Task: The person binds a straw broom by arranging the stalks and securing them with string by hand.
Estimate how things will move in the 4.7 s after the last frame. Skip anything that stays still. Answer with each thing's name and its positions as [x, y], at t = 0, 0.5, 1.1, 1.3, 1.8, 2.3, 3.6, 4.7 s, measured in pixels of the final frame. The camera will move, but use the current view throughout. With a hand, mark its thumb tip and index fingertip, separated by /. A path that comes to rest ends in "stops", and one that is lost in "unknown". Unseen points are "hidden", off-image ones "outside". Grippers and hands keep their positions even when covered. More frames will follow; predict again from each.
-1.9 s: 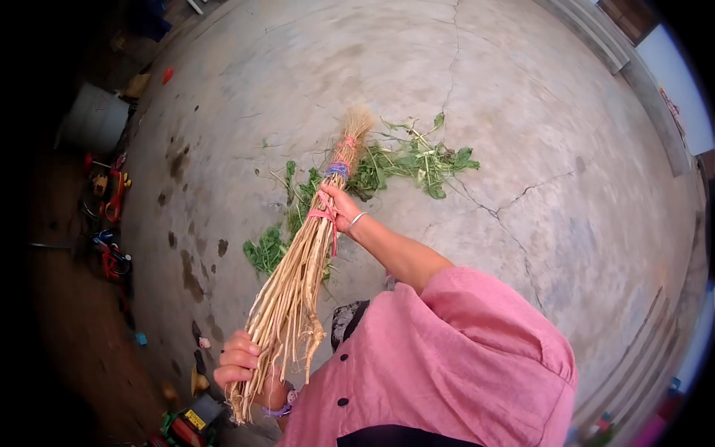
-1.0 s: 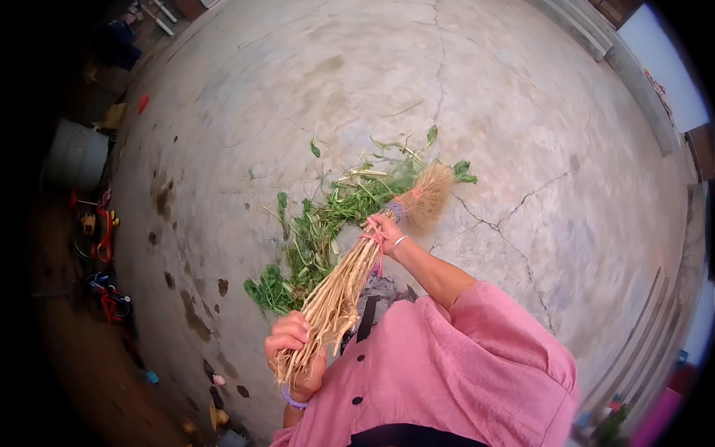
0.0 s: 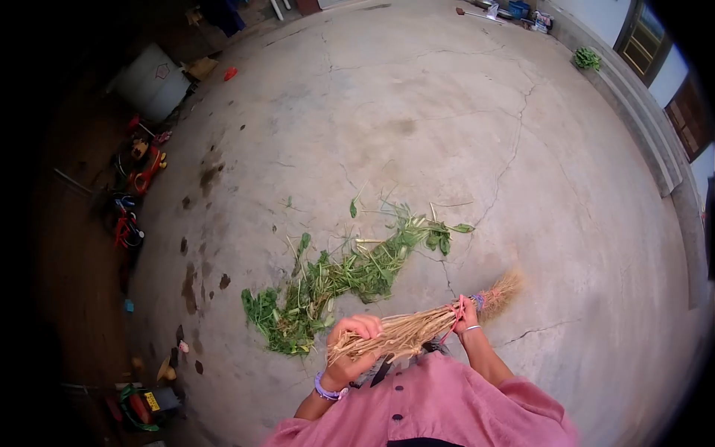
straw broom: [433, 322] [360, 308] [450, 326] [430, 295] [439, 316] [579, 364] [524, 255] [474, 279]
pile of green leaves and stems: [341, 275] [323, 298] [323, 295] [323, 295] [338, 299] [419, 328] [387, 204] [346, 225]
left hand: [376, 350]/[363, 338] [330, 422]/[307, 428] [413, 388]/[399, 384] [415, 355]/[397, 358] [529, 402]/[521, 422] [676, 347]/[673, 357] [640, 220]/[649, 238] [604, 211]/[622, 232]
right hand: [460, 294]/[454, 298] [364, 263]/[362, 269] [466, 274]/[465, 280] [433, 255]/[433, 261] [397, 265]/[396, 279] [514, 370]/[518, 368] [462, 286]/[467, 286] [421, 312]/[428, 312]

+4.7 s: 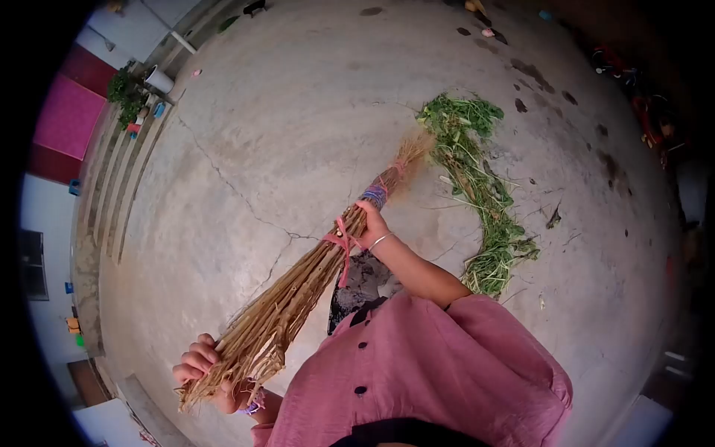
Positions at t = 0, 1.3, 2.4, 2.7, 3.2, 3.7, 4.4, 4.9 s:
straw broom: [333, 248] [379, 62] [408, 25] [422, 35] [434, 31] [339, 3] outside outside
pile of green leaves and stems: [480, 188] [504, 46] [524, 50] [524, 50] [494, 40] [488, 31] [499, 45] [522, 46]
left hand: [228, 379]/[199, 369] [281, 23]/[264, 21] outside outside outside outside outside outside
right hand: [360, 200]/[355, 206] [392, 78]/[388, 83] [398, 41]/[392, 46] [412, 57]/[407, 61] [468, 58]/[467, 61] [345, 17]/[342, 22] [423, 17]/[421, 20] outside/[417, 3]

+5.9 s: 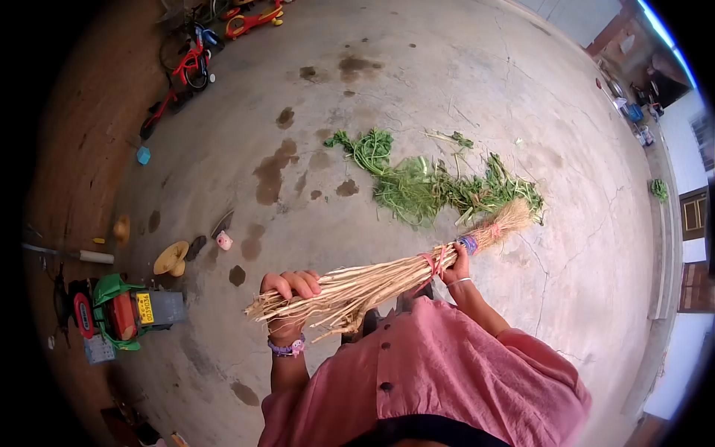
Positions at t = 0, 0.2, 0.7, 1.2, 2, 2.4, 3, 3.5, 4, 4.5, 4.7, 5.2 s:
straw broom: [416, 268] [418, 284] [384, 179] [412, 89] [457, 156] [488, 89] [502, 95] [529, 153] [551, 93] [574, 133] [570, 148] [559, 93]
pile of green leaves and stems: [430, 188] [414, 175] [468, 103] [488, 60] [479, 48] [524, 59] [516, 56] [543, 66] [552, 82] [548, 92] [548, 92] [541, 86]
left hand: [304, 305]/[285, 290] [340, 281]/[325, 259] [349, 144]/[328, 143] [369, 73]/[350, 84] [442, 75]/[441, 64] [493, 65]/[489, 54] [472, 50]/[460, 39] [539, 95]/[540, 87] [565, 77]/[559, 70] [574, 91]/[569, 82] [579, 107]/[577, 99] [575, 75]/[572, 73]
right hand: [454, 243]/[445, 244] [465, 275]/[453, 271] [399, 183]/[385, 185] [417, 91]/[410, 94] [473, 204]/[466, 202] [481, 104]/[474, 105] [509, 117]/[505, 118] [530, 190]/[525, 189] [536, 99]/[532, 100] [571, 160]/[567, 160] [567, 178]/[563, 178] [543, 100]/[540, 101]

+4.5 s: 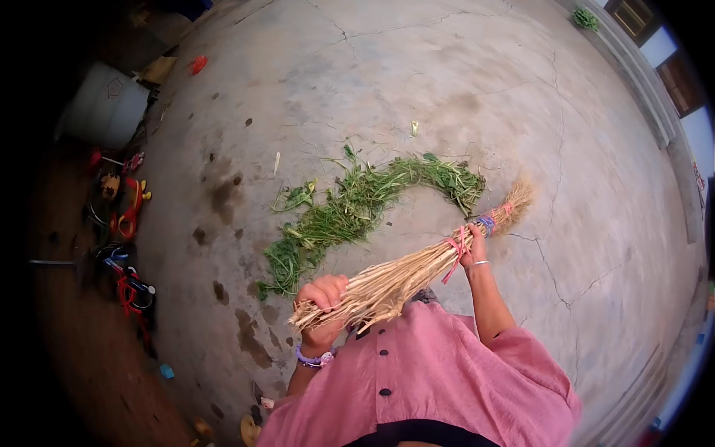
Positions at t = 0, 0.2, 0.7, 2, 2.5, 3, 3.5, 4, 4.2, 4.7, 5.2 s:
straw broom: [433, 256] [447, 258] [368, 189] [350, 96] [370, 241] [481, 285] [503, 220] [393, 189] [311, 188] [246, 187] [284, 252]
pile of green leaves and stems: [353, 203] [353, 203] [341, 185] [318, 142] [332, 197] [324, 246] [367, 246] [299, 238] [299, 238] [254, 223] [251, 231]
left hand: [349, 313]/[325, 307] [395, 283]/[378, 275] [322, 280]/[308, 299] [308, 107]/[312, 125] [533, 327]/[529, 349] [620, 221]/[624, 225] [598, 157]/[604, 160] [437, 42]/[455, 42] [324, 82]/[350, 77] [260, 93]/[282, 89] [287, 141]/[324, 141]
right hand: [470, 224]/[463, 227] [481, 232]/[476, 235] [374, 161]/[371, 166] [355, 98]/[352, 108] [326, 227]/[332, 236] [446, 304]/[454, 301] [463, 245]/[468, 241] [393, 238]/[402, 230] [323, 227]/[330, 222] [256, 224]/[263, 221] [292, 288]/[299, 282]

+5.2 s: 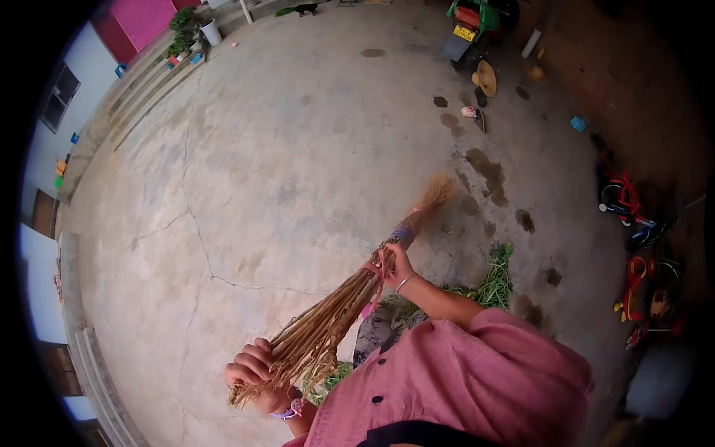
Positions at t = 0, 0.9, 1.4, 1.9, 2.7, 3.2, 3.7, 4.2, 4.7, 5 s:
straw broom: [360, 284] [383, 216] [425, 225] [563, 247] [586, 184] [607, 233] [637, 269] [648, 259] [616, 237] [633, 259]
pile of green leaves and stems: [487, 293] [487, 293] [487, 293] [565, 281] [585, 274] [594, 282] [610, 318] [627, 309] [486, 361] [486, 361]
left hand: [275, 387]/[252, 378] [297, 251]/[276, 255] [314, 264]/[291, 262] [570, 204]/[556, 193] [601, 131]/[592, 124] [638, 180]/[637, 177] [675, 241]/[675, 236] [680, 220]/[680, 219] [661, 235]/[662, 238] [674, 227]/[675, 225]
right hand: [389, 243]/[382, 250] [406, 210]/[399, 213] [436, 215]/[429, 218] [551, 257]/[545, 257] [570, 202]/[566, 202] [574, 280]/[575, 273] [602, 295]/[603, 289] [620, 284]/[620, 283] [567, 247]/[569, 249] [600, 282]/[600, 280]

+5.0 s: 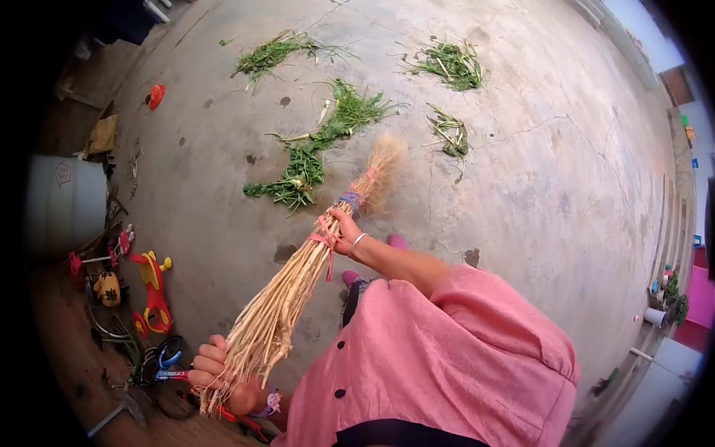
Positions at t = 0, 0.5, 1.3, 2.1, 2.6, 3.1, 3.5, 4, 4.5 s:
straw broom: [315, 249] [382, 290] [430, 241] [513, 224] [458, 63] [512, 74] [532, 62] [528, 14] [555, 62]
small clump of green stems: [450, 133] [450, 133] [450, 133] [450, 133] [510, 51] [425, 78] stops
left hand: [235, 371]/[225, 381] [251, 359]/[227, 346] [402, 340]/[367, 339] [520, 207]/[510, 191] [466, 32]/[443, 24] [496, 16]/[482, 6] [540, 17]/[533, 7] outside [556, 19]/[552, 11]
right hand: [333, 209]/[326, 216] [412, 253]/[401, 252] [439, 203]/[426, 205] [520, 224]/[511, 223] [443, 76]/[436, 80] [521, 105]/[512, 105] [524, 87]/[514, 88] [509, 31]/[503, 32] [553, 88]/[547, 88]

